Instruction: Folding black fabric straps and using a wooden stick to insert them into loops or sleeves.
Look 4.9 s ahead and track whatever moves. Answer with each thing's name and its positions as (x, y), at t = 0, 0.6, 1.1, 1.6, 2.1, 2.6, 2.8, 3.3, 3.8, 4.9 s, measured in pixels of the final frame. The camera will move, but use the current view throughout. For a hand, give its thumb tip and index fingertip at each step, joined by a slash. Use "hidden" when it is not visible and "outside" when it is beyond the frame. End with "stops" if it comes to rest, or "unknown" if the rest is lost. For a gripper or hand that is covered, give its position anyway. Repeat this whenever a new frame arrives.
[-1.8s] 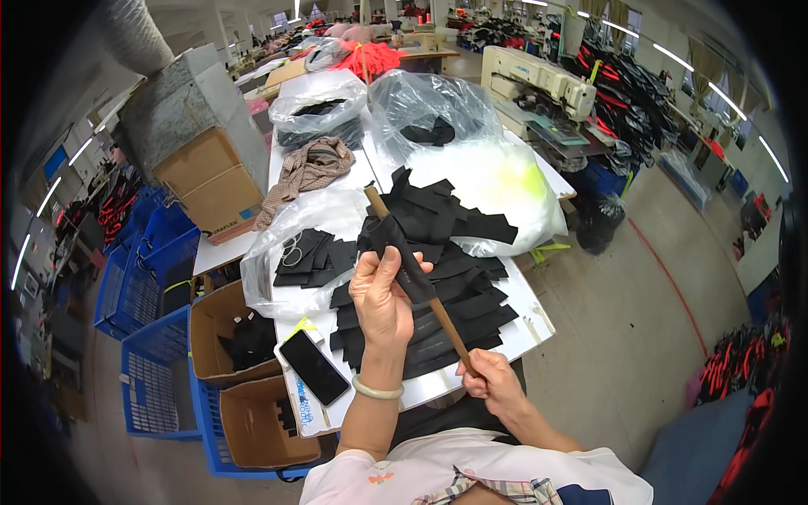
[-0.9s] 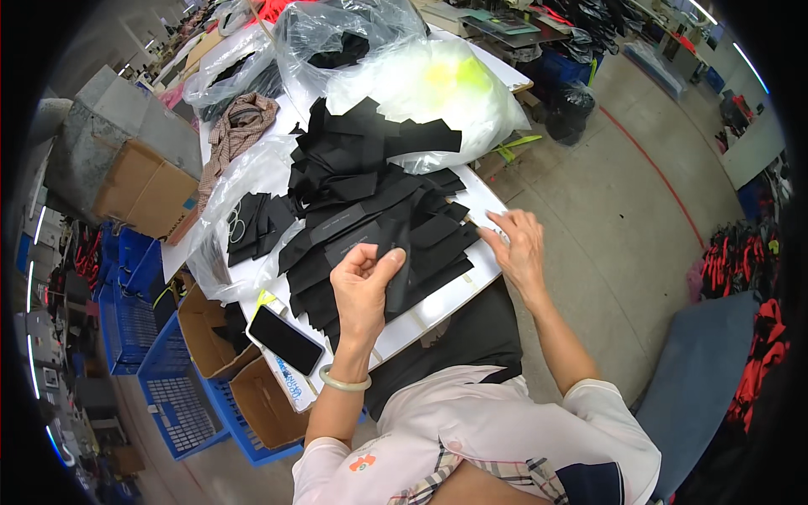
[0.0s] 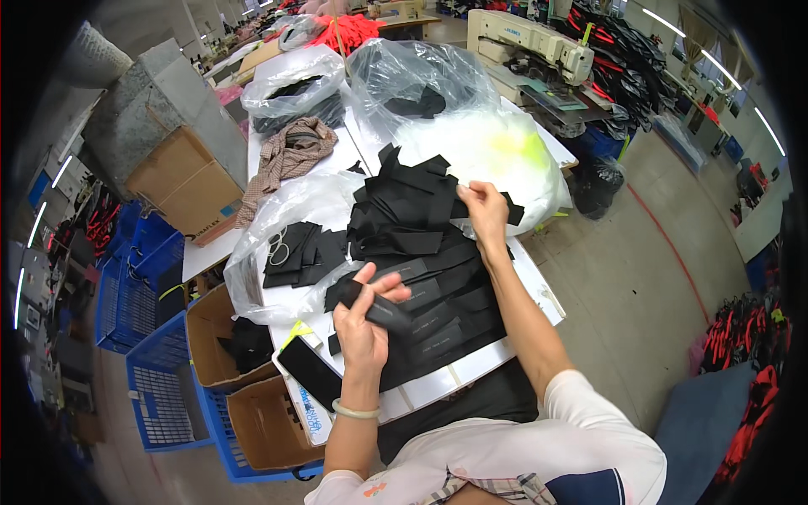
black fabric sleeve: (371, 307) (345, 182) (430, 306) (442, 364) (423, 341) (413, 339) (406, 347) (374, 318) (363, 309) (434, 323)
long black fabric strap: (444, 202) (420, 235) (489, 307) (508, 344) (512, 369) (488, 367) (462, 381) (440, 385) (438, 356) (434, 322)
left hand: (368, 284)/(380, 270) (376, 168)/(360, 178) (460, 285)/(461, 292) (481, 349)/(481, 331) (405, 296)/(413, 303) (390, 301)/(394, 304) (390, 306)/(391, 310) (373, 280)/(379, 298) (398, 288)/(412, 291) (459, 328)/(477, 344)
right hand: (461, 193)/(468, 193) (383, 161)/(378, 154) (470, 327)/(494, 283) (501, 353)/(503, 345) (499, 362)/(507, 360) (475, 358)/(482, 355) (456, 369)/(462, 365) (407, 352)/(404, 335) (437, 363)/(429, 336) (406, 306)/(417, 305)

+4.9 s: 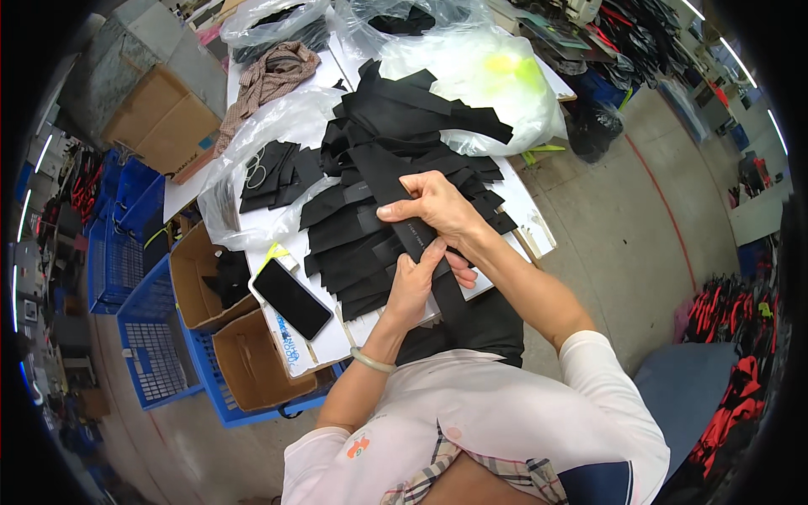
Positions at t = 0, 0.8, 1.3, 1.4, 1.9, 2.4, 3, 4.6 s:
black fabric sleeve: (414, 235) (380, 217) (416, 202) (417, 198) (388, 210) stops
long black fabric strap: (414, 235) (386, 218) (411, 207) (411, 203) (381, 215) stops
black fabric sleeve: hidden hidden hidden hidden (299, 169) (310, 168) (280, 153) (400, 269)
left hand: (443, 243)/(462, 263) (434, 242)/(438, 239) (406, 232)/(397, 197) (405, 232)/(396, 196) (400, 233)/(383, 200) (359, 445)/(360, 451) (313, 405)/(319, 409) (388, 258)/(388, 256)
right hand: (384, 216)/(395, 216) (408, 212)/(404, 202) (448, 200)/(444, 191) (452, 195)/(448, 189) (434, 166)/(435, 160) (310, 157)/(303, 151) (301, 118)/(307, 110) (428, 245)/(421, 241)

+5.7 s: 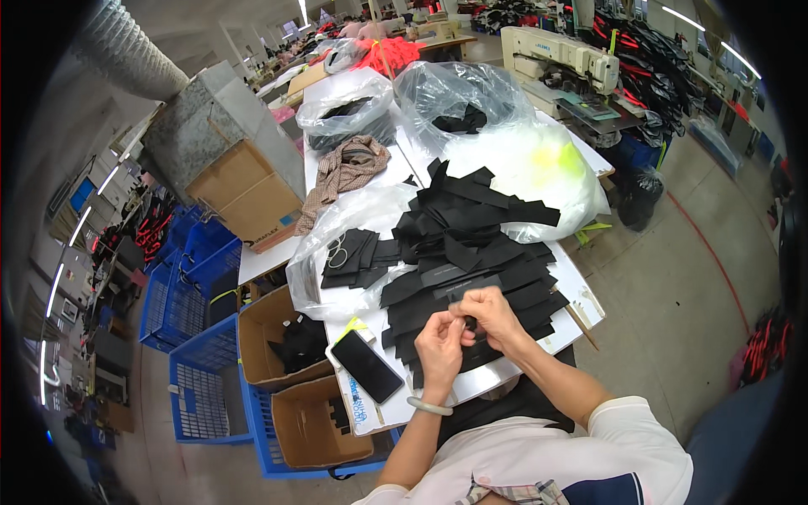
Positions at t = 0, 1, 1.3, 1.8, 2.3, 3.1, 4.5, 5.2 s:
black fabric sleeve: (465, 321) (447, 293) (430, 290) (434, 294) (447, 310) (467, 306) (462, 302) (452, 316)
left hand: (458, 317)/(459, 317) (448, 309)/(449, 310) (439, 301)/(440, 314) (431, 300)/(433, 313) (437, 304)/(442, 308) (463, 315)/(467, 295) (446, 320)/(452, 302) (429, 317)/(443, 300)
right hand: (458, 309)/(469, 316) (470, 308)/(457, 287) (464, 305)/(459, 279) (460, 304)/(450, 287) (463, 310)/(448, 292) (478, 298)/(471, 284) (478, 299)/(479, 293) (465, 320)/(458, 336)

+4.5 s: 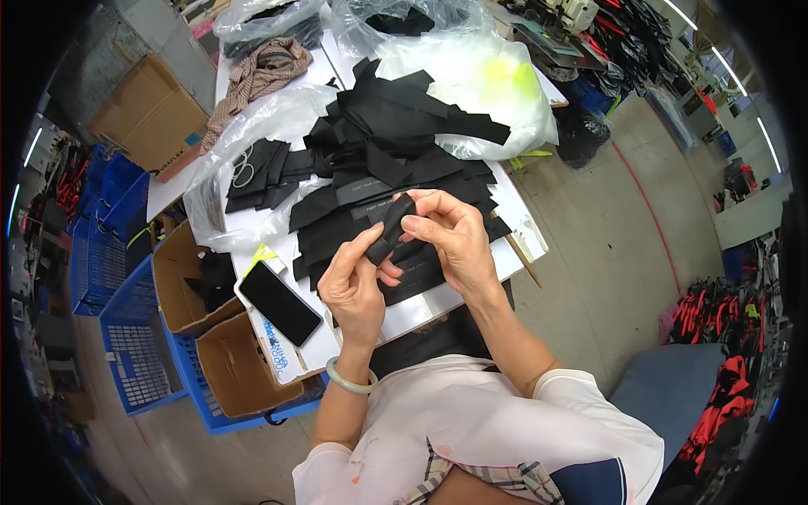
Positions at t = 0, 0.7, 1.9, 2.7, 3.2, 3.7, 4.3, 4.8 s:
wooden stick: (511, 241) (511, 241) (511, 241) (511, 241) (511, 241) (511, 241) (508, 236) (457, 263)
black fabric sleeve: (391, 229) (378, 246) (384, 253) (350, 241) (309, 268) (314, 260) (385, 230) (353, 217)
left hand: (370, 249)/(378, 226) (349, 246)/(366, 224) (350, 198)/(378, 222) (314, 203)/(332, 234) (276, 234)/(292, 263) (271, 222)/(290, 265) (368, 193)/(378, 218) (328, 175)/(346, 204)
right hand: (412, 224)/(412, 216) (394, 250)/(386, 269) (391, 265)/(400, 282) (372, 258)/(365, 253) (350, 283)/(326, 273) (341, 280)/(323, 267) (525, 261)/(529, 250) (538, 316)/(533, 294)

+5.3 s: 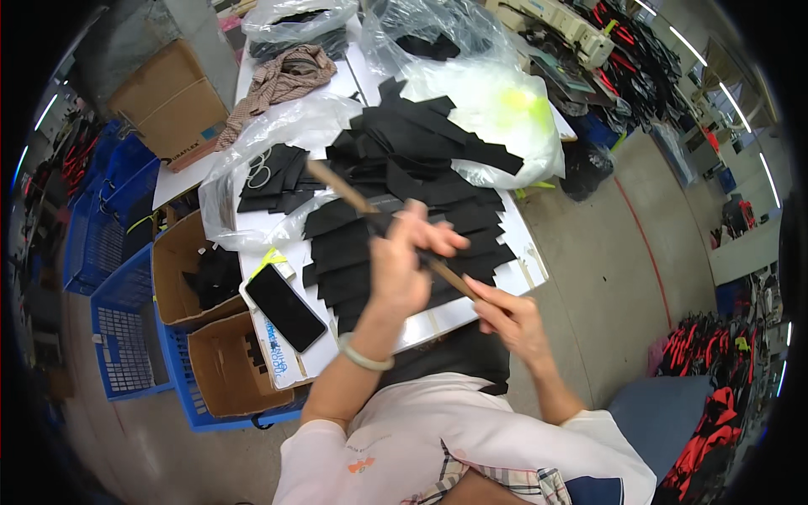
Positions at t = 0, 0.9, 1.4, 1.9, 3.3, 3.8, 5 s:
wooden stick: (410, 247) (380, 220) (395, 259) (398, 244) (549, 278) (511, 250) (519, 256)
black fabric sleeve: (389, 230) (384, 242) (328, 197) (360, 198) (360, 180) (444, 249) (388, 252)
left hand: (409, 201)/(412, 239) (394, 218)/(403, 251) (323, 200)/(361, 231) (334, 207)/(387, 233) (362, 180)/(361, 186) (448, 253)/(439, 243) (400, 225)/(421, 217)
right hand: (481, 306)/(476, 280) (445, 309)/(430, 286) (463, 316)/(446, 298) (460, 320)/(442, 301) (564, 342)/(558, 332) (514, 264)/(516, 251) (459, 128)/(464, 124)

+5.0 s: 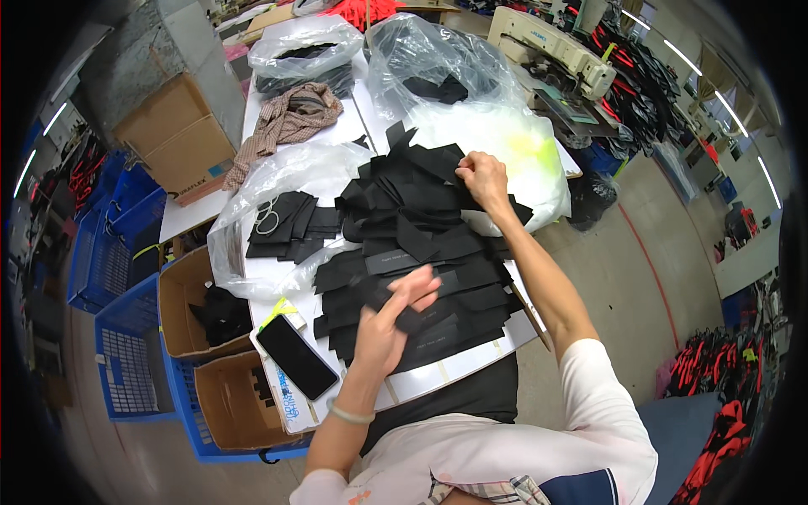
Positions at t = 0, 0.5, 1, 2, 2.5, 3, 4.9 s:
black fabric sleeve: (394, 309) (418, 231) (457, 303) (415, 313) (353, 324) (372, 324) (452, 346)
long black fabric strap: (448, 170) (480, 273) (493, 339) (465, 347) (469, 366) (437, 365) (477, 337)
left hand: (406, 284)/(426, 273) (442, 216)/(451, 197) (474, 307)/(468, 298) (447, 320)/(438, 320) (342, 297)/(353, 291) (379, 302)/(375, 299) (485, 360)/(476, 357)
right hand: (462, 173)/(466, 168) (524, 328)/(525, 325) (496, 316)/(499, 311) (455, 327)/(448, 323) (452, 343)/(456, 336) (429, 351)/(430, 344) (464, 350)/(459, 326)

